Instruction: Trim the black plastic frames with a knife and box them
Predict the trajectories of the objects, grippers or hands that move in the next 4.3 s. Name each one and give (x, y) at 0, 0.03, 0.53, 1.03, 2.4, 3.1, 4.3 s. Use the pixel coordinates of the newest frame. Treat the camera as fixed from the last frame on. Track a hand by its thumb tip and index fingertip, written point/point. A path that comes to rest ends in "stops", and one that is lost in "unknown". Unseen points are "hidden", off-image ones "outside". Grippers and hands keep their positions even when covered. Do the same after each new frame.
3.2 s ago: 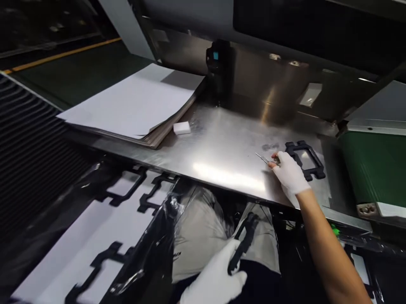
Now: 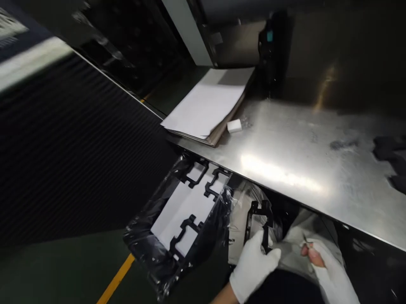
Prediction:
black plastic frame: (259, 225) (259, 229) (267, 244) (268, 244) (279, 188) (307, 168) (269, 182)
slim metal utility knife: (307, 244) (302, 248) (290, 280) (290, 276) (388, 226) (313, 189) (337, 174)
left hand: (281, 248)/(272, 249) (283, 255)/(272, 253) (285, 273)/(275, 266) (283, 271)/(274, 271) (273, 184)/(280, 216) (307, 158)/(312, 183) (245, 174)/(249, 197)
right hand: (304, 247)/(299, 257) (306, 250)/(301, 263) (293, 281)/(296, 297) (293, 277)/(297, 298) (372, 216)/(371, 228) (310, 185)/(306, 182) (310, 180)/(287, 168)

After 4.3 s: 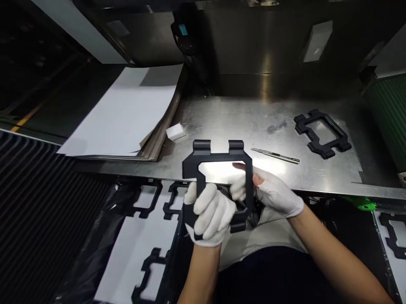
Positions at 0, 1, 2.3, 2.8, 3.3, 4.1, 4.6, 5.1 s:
black plastic frame: (219, 184) (159, 227) (218, 239) (225, 237) (222, 236) (218, 223) (225, 242) (226, 243)
small white sponge block: (176, 132) (176, 132) (222, 217) (231, 216) (229, 215) (217, 250) (227, 233) (232, 231)
left hand: (191, 184)/(205, 206) (146, 225)/(154, 264) (221, 264)/(222, 254) (231, 264)/(231, 254) (227, 266)/(230, 252) (227, 257)/(227, 249) (231, 256)/(234, 246) (233, 257)/(237, 246)
right hand: (251, 169)/(235, 164) (199, 196)/(196, 200) (222, 222)/(211, 209) (233, 220)/(223, 207) (231, 222)/(220, 210) (216, 256)/(204, 242) (228, 241)/(216, 223) (231, 240)/(222, 226)

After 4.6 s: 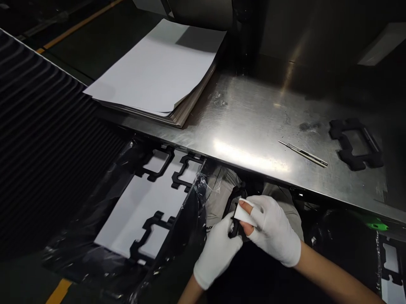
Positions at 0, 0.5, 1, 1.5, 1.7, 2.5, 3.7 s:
black plastic frame: (235, 221) (236, 223) (238, 209) (237, 220) (240, 206) (198, 221) (108, 230)
small white sponge block: (244, 214) (246, 214) (245, 224) (245, 208) (246, 224) (279, 175) (232, 135)
left hand: (240, 236)/(244, 227) (242, 237)/(247, 228) (246, 235)/(248, 228) (242, 234)/(245, 230) (248, 231)/(248, 225) (171, 253)/(194, 237) (137, 231)/(134, 226)
right hand: (245, 221)/(239, 201) (245, 221)/(239, 205) (243, 229)/(235, 215) (246, 218)/(239, 205) (243, 230)/(236, 213) (276, 180)/(277, 168) (224, 141)/(232, 134)

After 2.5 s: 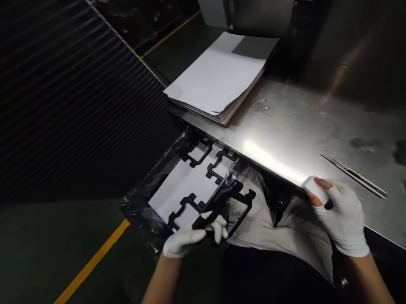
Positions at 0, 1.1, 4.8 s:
black plastic frame: (227, 211) (159, 195) hidden
small white sponge block: (315, 189) (271, 137) (239, 119)
left hand: (204, 231)/(222, 224) (176, 202)/(175, 198) unknown
right hand: (310, 194)/(313, 181) (260, 142)/(269, 137) unknown

